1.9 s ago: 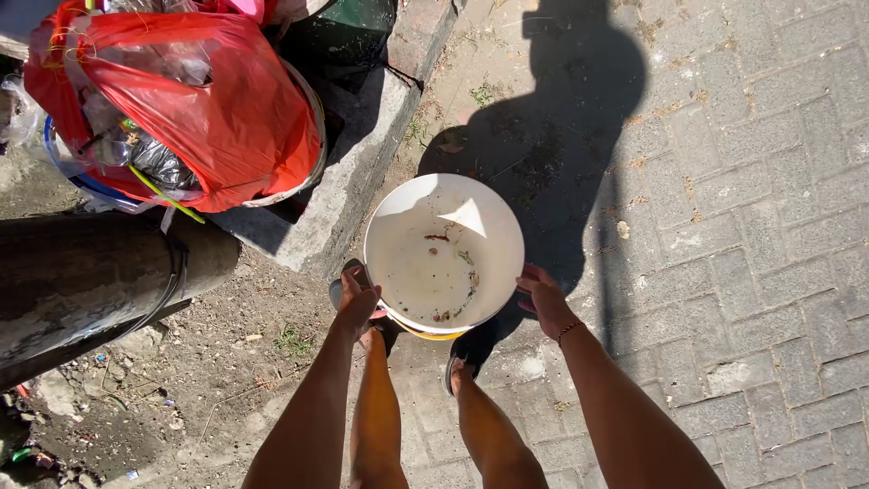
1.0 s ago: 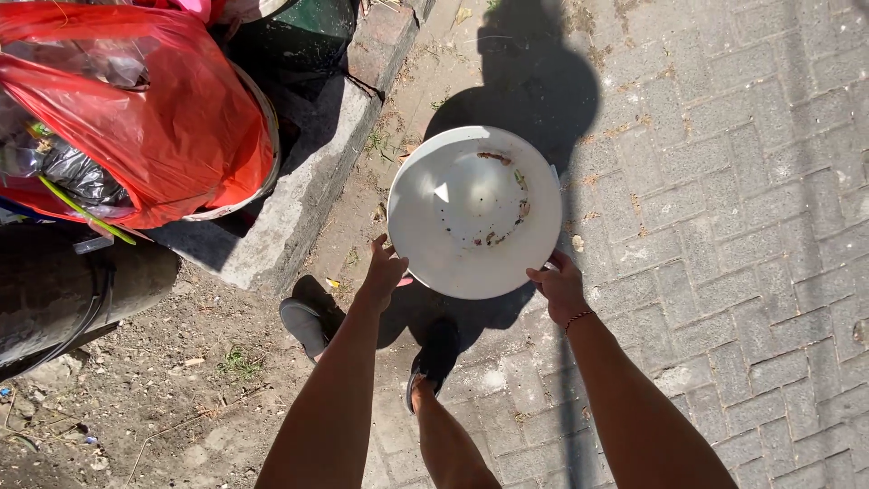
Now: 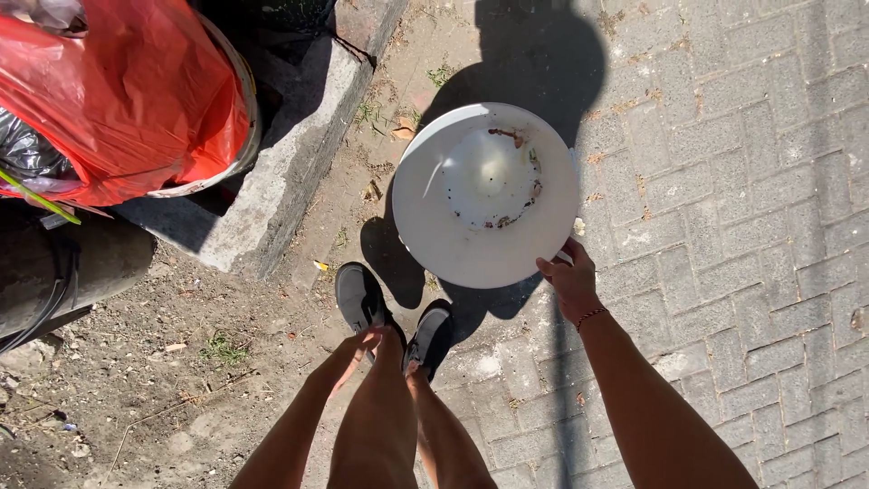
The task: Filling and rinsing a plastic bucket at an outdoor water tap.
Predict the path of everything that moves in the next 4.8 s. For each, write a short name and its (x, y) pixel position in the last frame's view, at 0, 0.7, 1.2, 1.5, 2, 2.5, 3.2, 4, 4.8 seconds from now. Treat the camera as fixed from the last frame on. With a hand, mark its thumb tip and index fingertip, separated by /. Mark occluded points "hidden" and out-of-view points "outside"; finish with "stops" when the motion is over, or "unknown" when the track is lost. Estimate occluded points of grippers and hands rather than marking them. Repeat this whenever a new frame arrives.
yellow plastic bucket with white interior: (485, 196) (678, 190) (725, 201) (667, 176) (603, 198) (564, 184) (574, 174) (555, 176) (658, 229)
left hand: (386, 348)/(376, 345) (555, 165)/(560, 128) (608, 142)/(624, 100) (537, 142)/(543, 102) (481, 202)/(493, 142) (455, 220)/(453, 161) (464, 211)/(459, 146) (443, 216)/(435, 167) (501, 245)/(460, 199)
right hand: (541, 259)/(558, 235) (744, 271)/(760, 234) (790, 290)/(834, 256) (739, 270)/(769, 234) (676, 267)/(672, 245) (646, 247)/(637, 236) (642, 245)/(640, 236) (644, 227)/(631, 214) (754, 275)/(742, 247)

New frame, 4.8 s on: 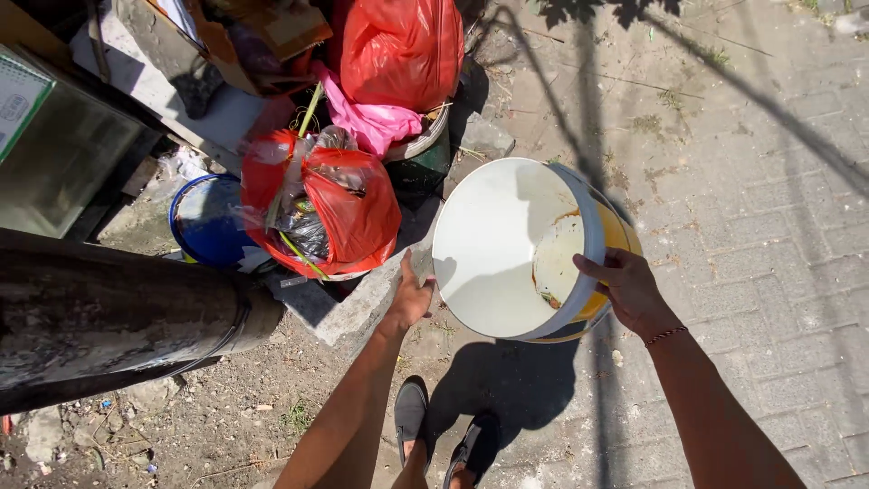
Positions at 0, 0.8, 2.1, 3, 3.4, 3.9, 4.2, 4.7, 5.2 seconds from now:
yellow plastic bucket with white interior: (530, 250) (577, 156) outside outside outside outside outside outside outside
left hand: (434, 276)/(406, 248) (433, 254)/(428, 236) (353, 87)/(337, 102) (400, 162)/(380, 168) (410, 178)/(396, 185) (418, 185)/(409, 192) (452, 202)/(441, 205) (404, 3)/outside (446, 89)/(409, 99)
right hand: (582, 262)/(581, 254) (603, 163)/(611, 146) (500, 66)/(472, 16) (470, 8)/outside (497, 45)/(470, 14) outside (555, 62)/(533, 29) outside (551, 74)/(508, 39)

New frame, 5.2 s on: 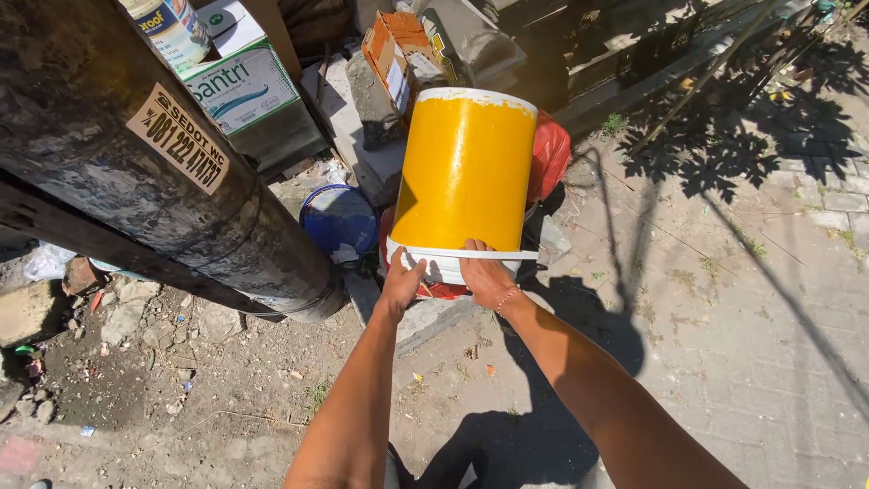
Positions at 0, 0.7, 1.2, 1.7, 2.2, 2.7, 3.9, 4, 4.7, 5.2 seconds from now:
yellow plastic bucket with white interior: (467, 183) (469, 138) (509, 156) (553, 332) (652, 393) (494, 321) outside outside outside outside
left hand: (424, 257)/(402, 244) (417, 233)/(393, 220) (434, 253)/(418, 233) (479, 374)/(475, 359) (535, 399)/(533, 366) (403, 363)/(395, 333) outside outside outside outside
right hand: (483, 285)/(466, 255) (470, 258)/(456, 237) (508, 240)/(524, 202) (653, 363)/(641, 351) outside/(757, 481) (588, 383)/(584, 369) (100, 416)/(100, 415) (67, 415)/(56, 415) outside outside

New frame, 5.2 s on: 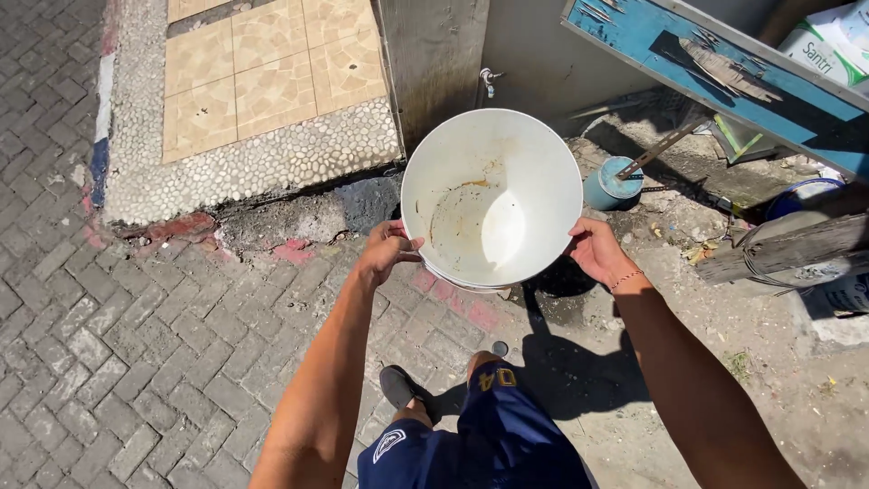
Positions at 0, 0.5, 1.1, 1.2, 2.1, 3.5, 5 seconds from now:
yellow plastic bucket with white interior: (492, 200) (515, 142) (534, 122) (535, 120) (533, 102) (529, 79) (527, 105)
water tap with black lever handle: (489, 79) (489, 79) (489, 79) (489, 79) outside outside outside
left hand: (419, 237)/(412, 223) (442, 157)/(444, 153) (474, 107)/(471, 99) (474, 106)/(473, 102) (525, 16)/(523, 12) (520, 55)/(526, 63) (480, 119)/(472, 138)
right hand: (572, 228)/(558, 220) (584, 186)/(582, 184) (571, 180)/(569, 179) (571, 174)/(567, 168) (526, 104)/(530, 118) (526, 91)/(532, 111) (544, 97)/(563, 119)

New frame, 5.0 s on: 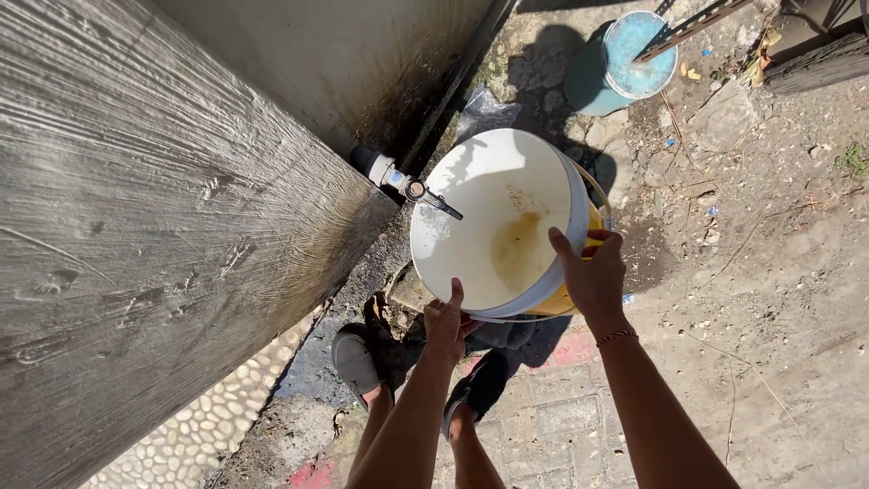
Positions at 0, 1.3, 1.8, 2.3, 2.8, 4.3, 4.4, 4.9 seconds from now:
yellow plastic bucket with white interior: (506, 225) (521, 218) (509, 231) (501, 213) (507, 205) (493, 184) stops
left hand: (456, 279)/(455, 290) (494, 274)/(497, 280) (494, 271)/(497, 277) (458, 282)/(471, 289) (457, 253)/(479, 272) (425, 233)/(444, 246) (427, 227)/(441, 239) (418, 230)/(432, 248)
right hand: (551, 237)/(593, 237) (493, 237)/(495, 210) (541, 239)/(588, 226) (549, 212)/(590, 187) (527, 216)/(563, 222) (499, 185)/(542, 174) (494, 178)/(539, 170) (517, 186)/(550, 181)

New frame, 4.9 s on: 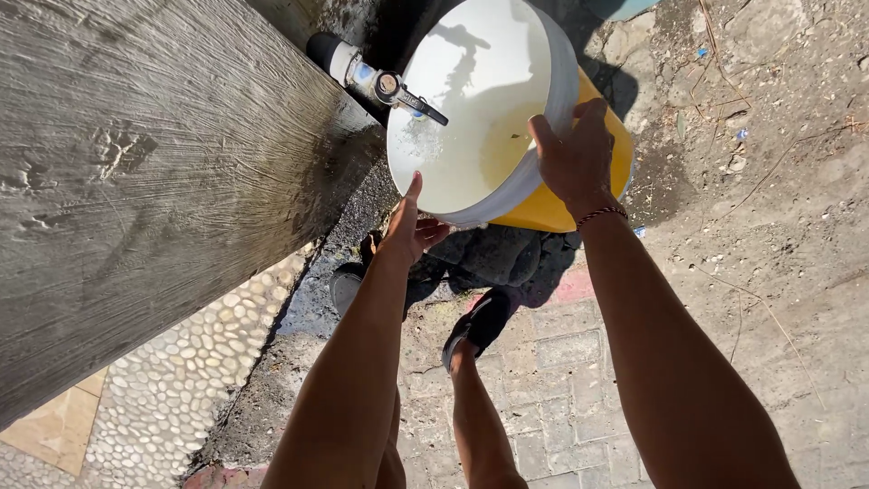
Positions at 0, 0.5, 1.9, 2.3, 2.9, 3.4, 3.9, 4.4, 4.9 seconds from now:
yellow plastic bucket with white interior: (502, 115) (507, 140) (503, 156) (504, 159) (520, 168) (494, 191) (492, 190) (489, 165) (491, 161)
left hand: (417, 175)/(434, 196) (452, 226)/(457, 234) (451, 226)/(468, 232) (460, 226)/(486, 235) (486, 252)/(484, 259) (478, 284)/(462, 274) (433, 143)/(456, 152) (433, 146)/(426, 143) (414, 219)/(424, 231)
right hand: (532, 118)/(574, 111) (537, 178)/(579, 175) (549, 144)/(584, 162) (531, 180)/(571, 192) (588, 216)/(610, 217) (567, 254)/(574, 230) (576, 241)/(573, 231) (582, 207)/(575, 201) (606, 186)/(595, 182)

